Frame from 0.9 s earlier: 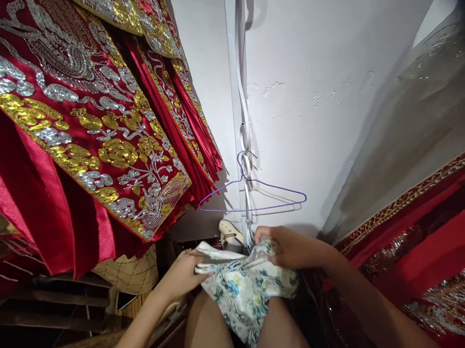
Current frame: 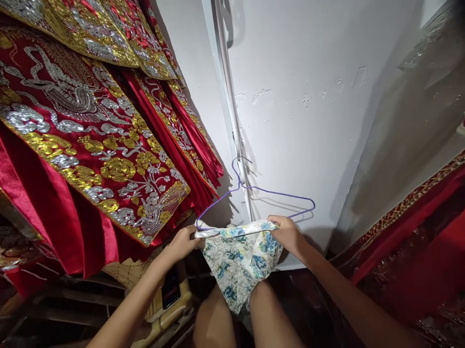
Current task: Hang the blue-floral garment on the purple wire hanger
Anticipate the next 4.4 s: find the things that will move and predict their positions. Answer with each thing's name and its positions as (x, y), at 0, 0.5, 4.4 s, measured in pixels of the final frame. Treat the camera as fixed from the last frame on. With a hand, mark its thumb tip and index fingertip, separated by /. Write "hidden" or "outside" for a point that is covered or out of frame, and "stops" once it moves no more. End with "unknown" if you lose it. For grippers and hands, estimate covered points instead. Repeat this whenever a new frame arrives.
blue-floral white garment: (240, 259) (242, 255) (227, 254)
purple wire hanger: (248, 201) (254, 198) (239, 202)
left hand: (201, 238)/(200, 240) (212, 213)/(218, 202) (231, 279)/(226, 269)
right hand: (270, 229)/(272, 232) (269, 232)/(272, 237) (252, 263)/(258, 292)

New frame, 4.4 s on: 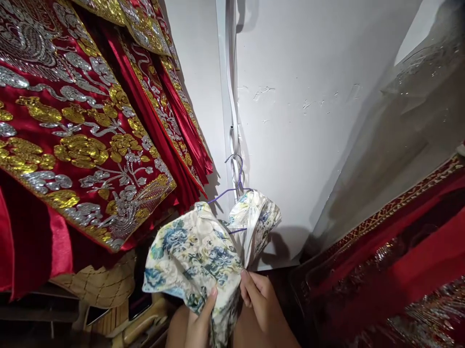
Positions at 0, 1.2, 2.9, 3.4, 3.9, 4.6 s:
blue-floral white garment: (212, 259) (222, 246) (248, 317) (232, 285) (221, 264) (234, 268)
purple wire hanger: (234, 193) (234, 193) (234, 193) (234, 193) (234, 193) (255, 204)
left hand: (214, 288)/(209, 276) (223, 257)/(226, 251) (237, 266)/(244, 249) (201, 266)/(195, 277) (187, 244)/(178, 251) (211, 213)/(215, 201)
right hand: (241, 271)/(245, 302) (233, 215)/(228, 233) (241, 283)/(229, 284) (260, 227)/(252, 207) (264, 234)/(262, 233) (270, 243)/(264, 235)

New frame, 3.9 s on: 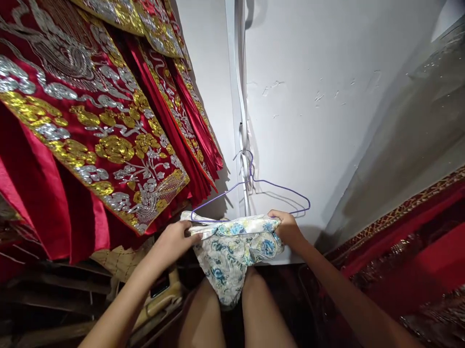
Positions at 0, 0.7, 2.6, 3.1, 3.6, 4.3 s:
blue-floral white garment: (231, 251) (243, 255) hidden hidden (218, 251) (220, 239)
purple wire hanger: (250, 197) (265, 197) hidden hidden (240, 185) (240, 185)
left hand: (200, 232)/(193, 237) (222, 205)/(226, 194) unknown
right hand: (273, 227)/(270, 225) (278, 235)/(272, 227) unknown

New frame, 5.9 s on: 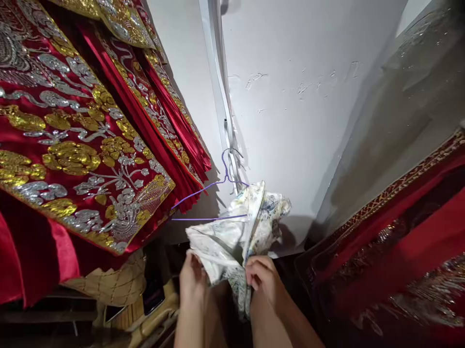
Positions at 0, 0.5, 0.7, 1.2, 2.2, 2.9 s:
blue-floral white garment: (238, 237) (251, 273) (256, 290) (253, 290) (234, 261) (241, 253)
purple wire hanger: (222, 195) (222, 195) (222, 195) (222, 195) (222, 195) (235, 193)
left hand: (192, 249)/(194, 251) (273, 273)/(278, 280) (259, 270)/(264, 268) (222, 290)/(219, 290) (188, 231)/(192, 230) (187, 215)/(193, 206)
right hand: (248, 268)/(252, 284) (272, 248)/(257, 263) (256, 256)/(237, 281) (266, 247)/(259, 247) (258, 232)/(263, 236) (286, 222)/(278, 223)

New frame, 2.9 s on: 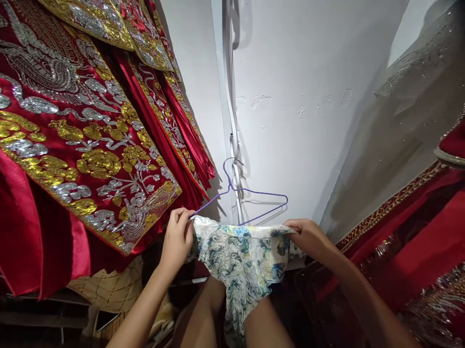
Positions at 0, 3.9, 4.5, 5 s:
blue-floral white garment: (241, 263) (218, 256) (224, 258) (220, 263)
left hand: (191, 222)/(197, 214) (243, 296)/(233, 278) unknown
right hand: (287, 234)/(279, 235) (241, 290)/(246, 305) (256, 292)/(259, 307) (257, 291)/(267, 322)

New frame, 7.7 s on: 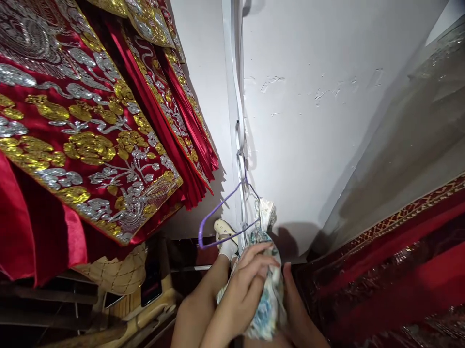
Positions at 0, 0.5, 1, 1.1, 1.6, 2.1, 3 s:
blue-floral white garment: (263, 285) (266, 312) (246, 280) (243, 287) (241, 276) (242, 272) (254, 260)
purple wire hanger: (232, 209) (232, 209) (232, 209) (232, 209) (232, 209) (232, 209) (248, 193)
left hand: (267, 270)/(282, 270) (235, 321)/(230, 315) (225, 316)/(231, 301) (222, 299)/(224, 294) (188, 234)/(188, 223) (178, 234)/(185, 232) (201, 200)/(203, 200)

